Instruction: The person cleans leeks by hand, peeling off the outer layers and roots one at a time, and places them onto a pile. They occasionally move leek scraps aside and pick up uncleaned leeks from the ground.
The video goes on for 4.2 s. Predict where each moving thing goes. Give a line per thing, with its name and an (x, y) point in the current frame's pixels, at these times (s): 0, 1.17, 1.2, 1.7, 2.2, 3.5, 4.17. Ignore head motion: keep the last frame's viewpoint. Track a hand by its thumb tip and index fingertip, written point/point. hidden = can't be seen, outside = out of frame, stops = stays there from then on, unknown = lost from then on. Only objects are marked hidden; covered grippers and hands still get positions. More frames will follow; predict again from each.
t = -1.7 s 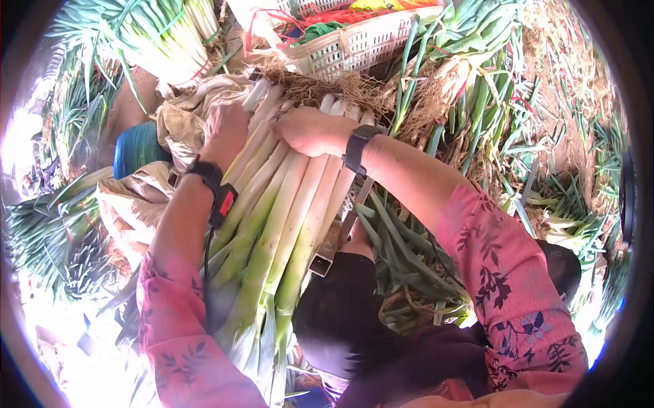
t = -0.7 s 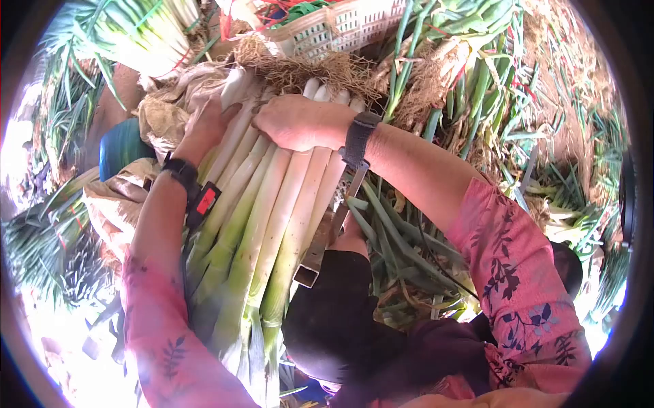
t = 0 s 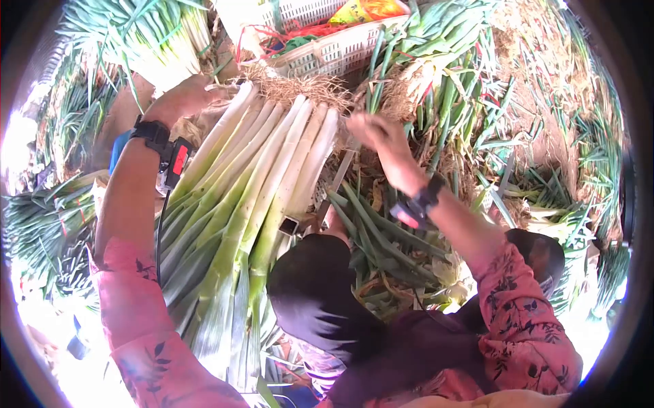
large leek with long white stalk: hidden hidden hidden hidden hidden (483, 136) (480, 154)
left hand: (223, 95)/(210, 78) (489, 180)/(484, 164) (485, 184)/(483, 167) (477, 194)/(477, 168) (478, 199)/(477, 177) (484, 193)/(477, 176) (461, 182)/(455, 177)
right hand: (362, 126)/(353, 121) (474, 172)/(474, 170) (474, 170)/(474, 168) (465, 168)/(469, 165) (468, 168)/(470, 166) (460, 162)/(456, 157) (476, 181)/(469, 174)

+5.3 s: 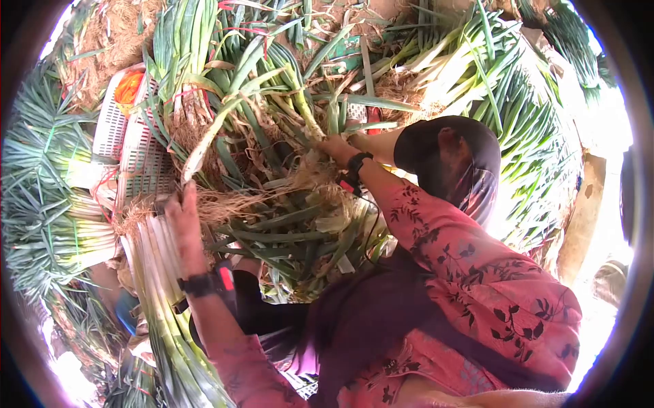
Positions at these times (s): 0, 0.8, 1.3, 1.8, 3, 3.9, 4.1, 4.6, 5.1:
large leek with long white stalk: (302, 104) (221, 318) (162, 241) (193, 201) (185, 174) (195, 189) (205, 164) (204, 193) (166, 165)
thin leek with dry skin: (220, 120) hidden hidden hidden hidden (229, 224) stops
left hand: (196, 182)/(199, 193) (205, 252)/(196, 221) (164, 244)/(142, 249) (249, 240)/(237, 238) (183, 175)/(163, 186) (295, 210)/(293, 205) (371, 231)/(372, 227) (151, 189)/(178, 168) (214, 228)/(191, 198)
right hand: (314, 140)/(314, 145) (254, 391)/(258, 393) (271, 292)/(262, 277) (278, 249)/(271, 231) (282, 250)/(280, 240) (282, 219)/(279, 210) (286, 219)/(292, 205) (284, 261)/(269, 254) (290, 257)/(276, 240)

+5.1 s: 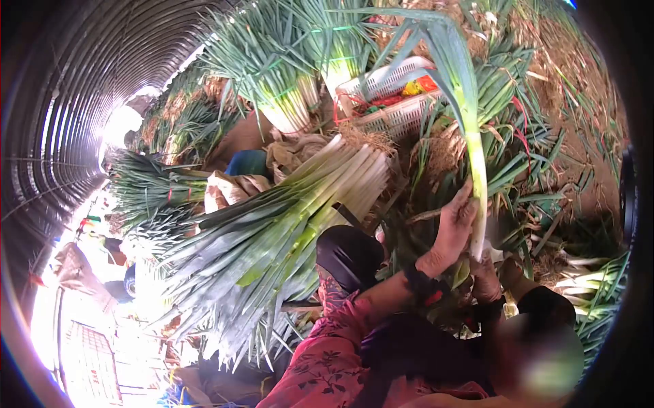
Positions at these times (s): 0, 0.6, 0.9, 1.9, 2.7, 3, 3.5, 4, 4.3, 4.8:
large leek with long white stalk: (474, 148) (469, 157) (446, 162) (386, 162) (390, 161) (394, 172) (375, 150) (428, 149) (498, 155) (595, 147)
left hand: (477, 200)/(474, 177) (477, 213)/(472, 206) (434, 282)/(430, 291) (351, 135)/(398, 136) (354, 129)/(380, 123) (343, 132)/(368, 131) (348, 133)/(369, 129) (400, 128)/(412, 117) (479, 137)/(499, 136) (424, 143)/(417, 124)
right hand: (468, 262)/(467, 248) (456, 276)/(454, 257) (450, 284)/(444, 270) (445, 287)/(447, 278) (436, 231)/(443, 222) (462, 257)/(468, 248) (448, 241)/(453, 224) (477, 252)/(482, 228) (549, 173)/(539, 156) unknown

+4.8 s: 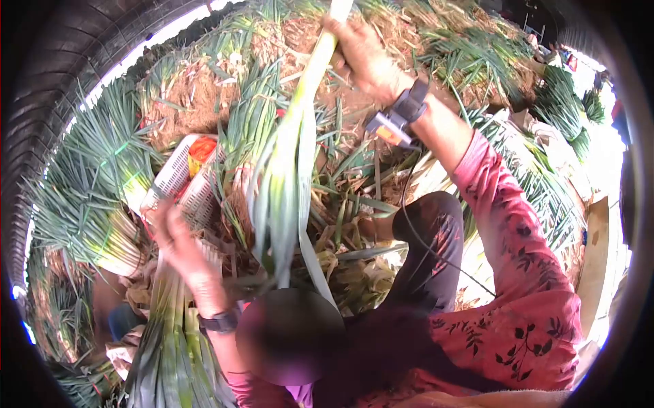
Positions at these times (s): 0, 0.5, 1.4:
large leek with long white stalk: (307, 90) (153, 145) (117, 295)
left hand: (179, 211)/(174, 201) (165, 116)/(129, 100) (120, 309)/(113, 295)
right hand: (327, 19)/(321, 35) (303, 92)/(296, 91) (232, 264)/(235, 266)

